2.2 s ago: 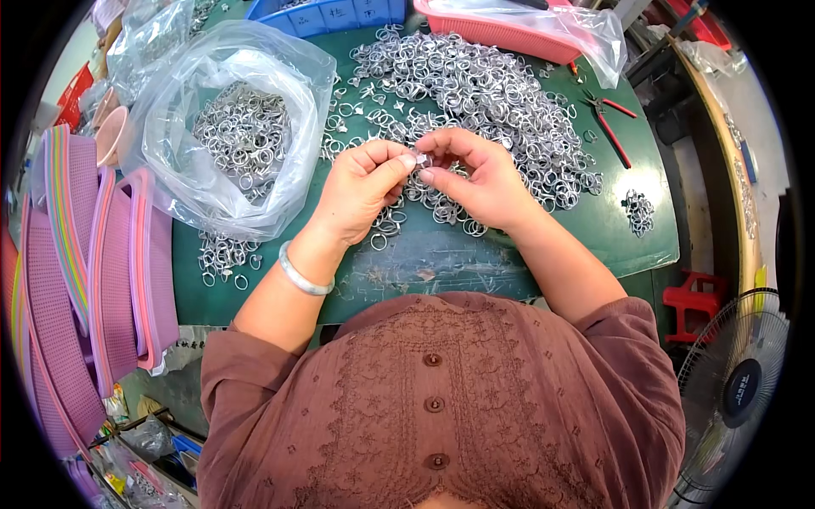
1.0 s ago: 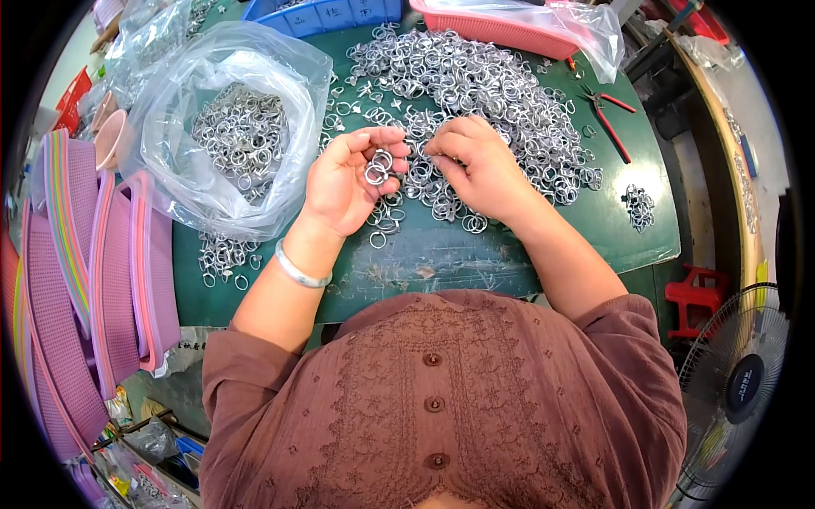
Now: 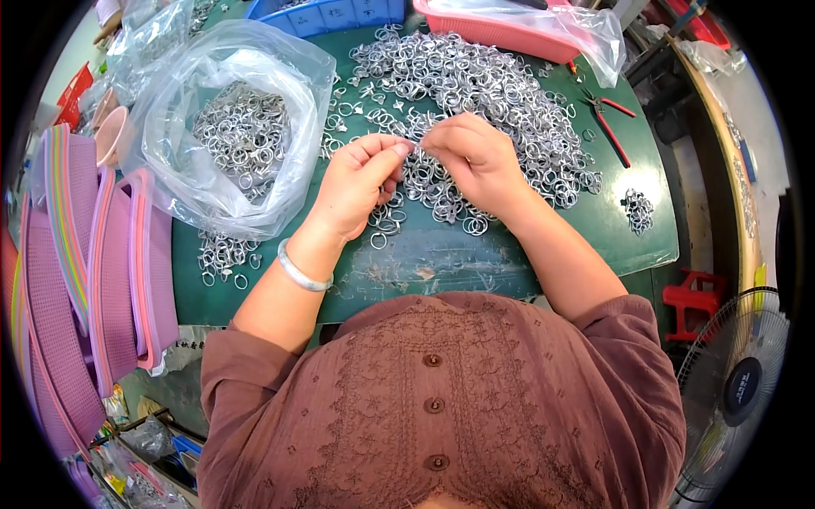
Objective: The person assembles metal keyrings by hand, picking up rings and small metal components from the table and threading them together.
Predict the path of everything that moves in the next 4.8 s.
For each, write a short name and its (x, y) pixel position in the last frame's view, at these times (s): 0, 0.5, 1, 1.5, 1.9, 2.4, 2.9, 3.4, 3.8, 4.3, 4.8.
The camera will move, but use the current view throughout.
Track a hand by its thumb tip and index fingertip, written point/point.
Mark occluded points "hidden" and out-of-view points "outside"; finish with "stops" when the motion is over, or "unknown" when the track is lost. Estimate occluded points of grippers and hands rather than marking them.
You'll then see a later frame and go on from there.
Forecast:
bunch of silver metal rings: hidden hidden hidden (386, 188) (379, 178) (372, 176) hidden hidden hidden (384, 186) (288, 132)
silver metal ring: (418, 148) (422, 162) (424, 163) (417, 151) (389, 141) hidden hidden hidden hidden hidden hidden
silver metal ring: hidden hidden hidden hidden hidden hidden (425, 157) (422, 159) (423, 158) (406, 147) hidden
left hand: (402, 147)/(411, 152) (409, 158)/(417, 164) (411, 158)/(418, 162) (398, 145)/(419, 154) (382, 138)/(410, 143) (374, 132)/(395, 145) (421, 162)/(426, 167) (411, 155)/(416, 161) (412, 152)/(419, 158) (396, 142)/(416, 148) (271, 94)/(295, 87)
right hand: (436, 150)/(431, 144) (438, 169)/(436, 160) (431, 180)/(432, 148) (439, 168)/(435, 131) (452, 149)/(444, 132) (436, 181)/(429, 175) (435, 154)/(430, 156) (432, 173)/(427, 148) (432, 171)/(430, 150) (440, 164)/(439, 134) (435, 171)/(433, 162)

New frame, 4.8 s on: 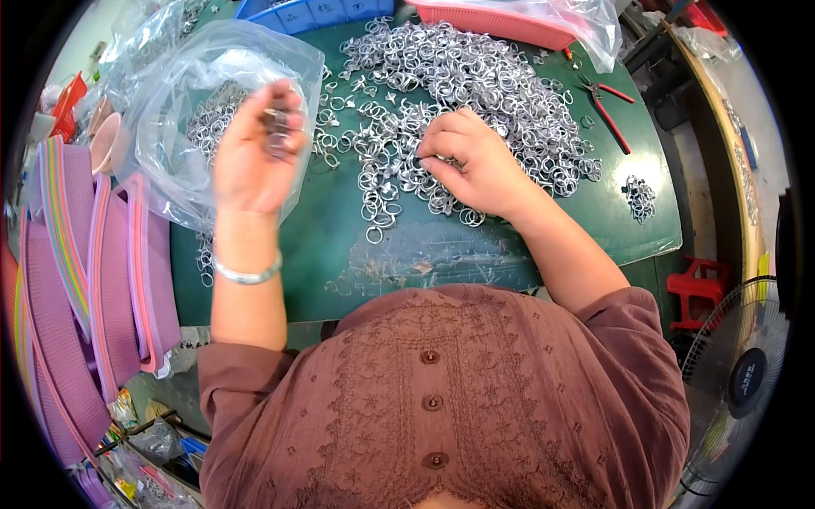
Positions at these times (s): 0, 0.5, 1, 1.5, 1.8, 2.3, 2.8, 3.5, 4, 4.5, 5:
silver metal ring: hidden hidden (431, 137) (426, 146) (429, 148) (422, 156) (401, 139) (359, 155) hidden hidden hidden
silver metal ring: hidden hidden hidden hidden hidden hidden hidden hidden (423, 146) (431, 152) (312, 228)
left hand: (258, 93)/(282, 85) (254, 114)/(252, 102) (424, 151)/(426, 142) (410, 143)/(420, 151) (411, 146)/(420, 154) (414, 149)/(419, 149) (386, 137)/(409, 134) (353, 124)/(373, 123) (402, 152)/(415, 153) (424, 163)/(426, 156) (304, 235)/(304, 237)
right hand: (429, 162)/(427, 153) (416, 177)/(416, 170) (443, 126)/(437, 134) (427, 158)/(417, 140) (428, 161)/(417, 142) (429, 162)/(417, 137) (436, 153)/(429, 121) (416, 191)/(414, 180) (434, 142)/(423, 141) (429, 150)/(421, 153) (432, 164)/(427, 158)

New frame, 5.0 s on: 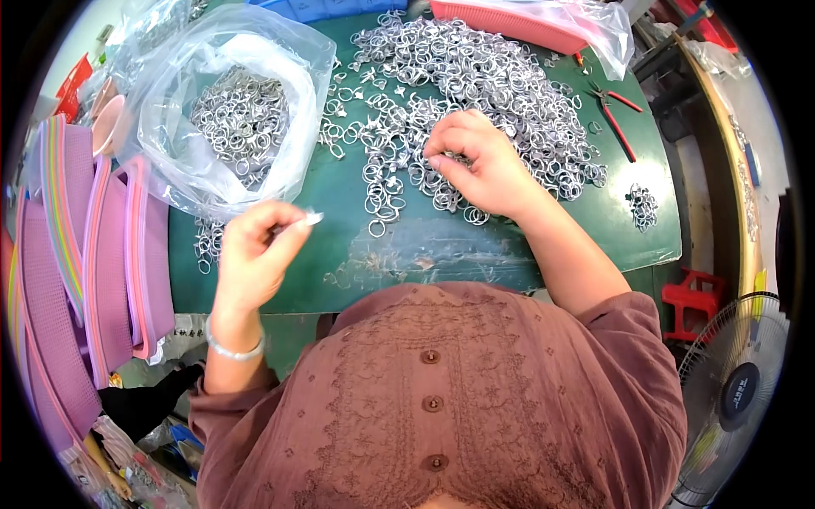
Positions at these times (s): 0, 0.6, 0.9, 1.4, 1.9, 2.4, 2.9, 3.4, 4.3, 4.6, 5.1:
silver metal ring: hidden hidden (411, 166) (428, 165) (426, 160) (420, 154) (420, 280) (420, 280) (415, 177) (410, 152) (410, 151)
left hand: (305, 225)/(305, 227) (258, 232)/(251, 237) (392, 181)/(393, 174) (410, 170)/(412, 165) (417, 158)/(427, 171) (403, 159)/(417, 162) (403, 161)/(414, 165) (376, 141)/(389, 140) (388, 152)/(400, 156) (396, 156)/(401, 150) (399, 157)/(402, 153)
right hand: (438, 160)/(434, 154) (427, 182)/(425, 178) (429, 187)/(421, 175) (437, 168)/(438, 160) (446, 168)/(441, 160) (438, 166)/(434, 143) (440, 167)/(437, 161) (439, 244)/(430, 236) (430, 171)/(420, 174) (426, 145)/(411, 152) (425, 154)/(407, 158)

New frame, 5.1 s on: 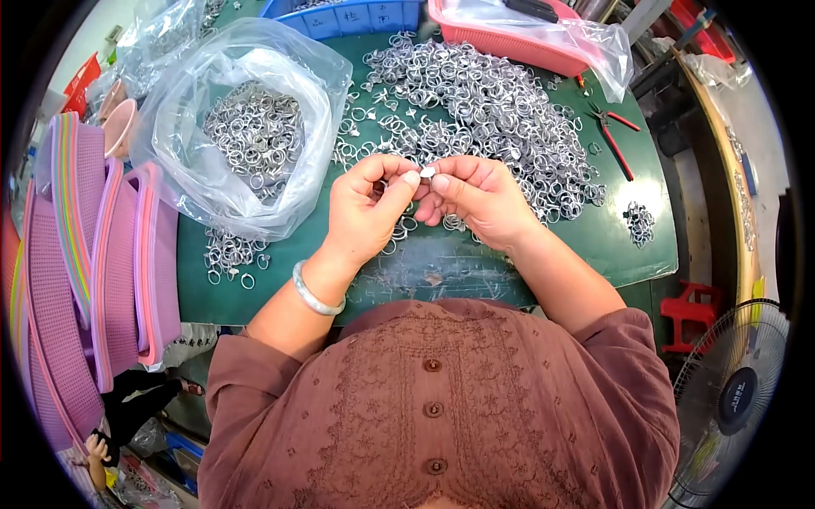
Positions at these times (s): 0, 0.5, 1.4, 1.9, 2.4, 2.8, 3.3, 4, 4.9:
silver metal ring: (427, 173) (412, 165) (367, 180) hidden hidden hidden hidden hidden hidden
silver metal ring: hidden hidden hidden (424, 177) (423, 176) (412, 167) (395, 161) hidden hidden
left hand: (413, 177)/(417, 173) (401, 164)/(417, 164) (367, 151)/(388, 150) (418, 184)/(422, 184) (414, 176)/(421, 183) (399, 164)/(418, 168) (388, 160)/(410, 155) (382, 162)/(396, 162) (415, 181)/(424, 185)
right hand: (438, 175)/(421, 179) (448, 177)/(437, 155) (424, 205)/(421, 204) (433, 181)/(425, 175) (430, 186)/(426, 160) (438, 186)/(433, 149) (439, 186)/(433, 169) (429, 200)/(417, 180) (430, 194)/(428, 146)

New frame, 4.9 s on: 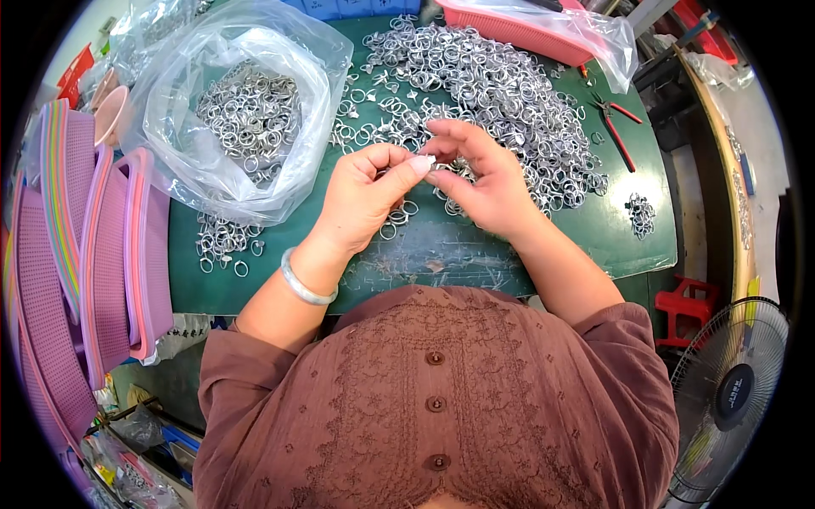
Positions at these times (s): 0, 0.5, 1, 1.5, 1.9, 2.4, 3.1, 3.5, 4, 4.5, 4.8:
silver metal ring: (428, 162) (415, 152) (395, 140) (369, 164) hidden hidden hidden hidden hidden hidden hidden
silver metal ring: hidden hidden hidden hidden (422, 179) (428, 173) (431, 165) (432, 167) (297, 234) (256, 243) (257, 242)
left hand: (418, 163)/(427, 168) (399, 148)/(417, 156) (381, 140)/(406, 139) (369, 134)/(388, 134) (411, 167)/(413, 181) (414, 169)/(418, 173) (418, 169)/(424, 175) (424, 174)/(429, 176) (291, 240)/(295, 244) (252, 252)/(257, 251) (250, 249)/(256, 249)
right hand: (433, 178)/(432, 128) (438, 177)/(435, 126) (440, 170)/(433, 143) (421, 206)/(412, 202) (439, 183)/(432, 175) (432, 184)/(426, 159) (435, 177)/(419, 161) (440, 179)/(420, 161) (417, 207)/(409, 200) (417, 208)/(411, 206) (427, 196)/(423, 195)

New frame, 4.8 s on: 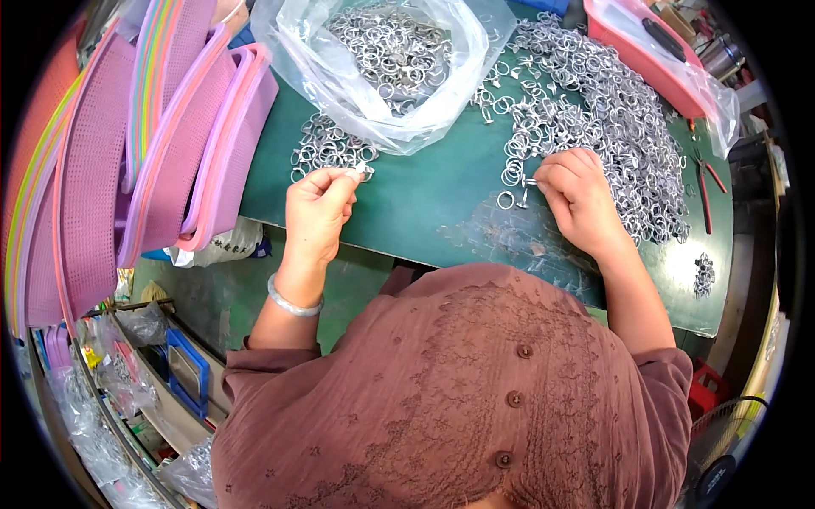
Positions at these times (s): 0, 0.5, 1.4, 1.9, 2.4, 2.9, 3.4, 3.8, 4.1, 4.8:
silver metal ring: hidden (550, 167) (580, 145) (567, 138) (540, 120) (523, 130) hidden hidden hidden hidden
silver metal ring: (523, 200) (523, 200) (523, 200) (523, 200) (523, 200) (527, 190) (564, 151) stops
left hand: (353, 173)/(358, 175) (429, 166)/(428, 164) (574, 142)/(576, 150) (555, 122)/(566, 142) (534, 108)/(555, 124) (529, 102)/(542, 115) (562, 144)/(559, 152) (561, 148)/(560, 155) (561, 148)/(561, 156) (559, 138)/(561, 151)
right hand: (547, 181)/(544, 179) (561, 170)/(550, 167) (578, 163)/(574, 138) (571, 164)/(577, 132) (565, 173)/(567, 159) (538, 205)/(541, 200) (574, 159)/(568, 152) (577, 156)/(567, 148) (578, 153)/(567, 148) (572, 162)/(579, 150)

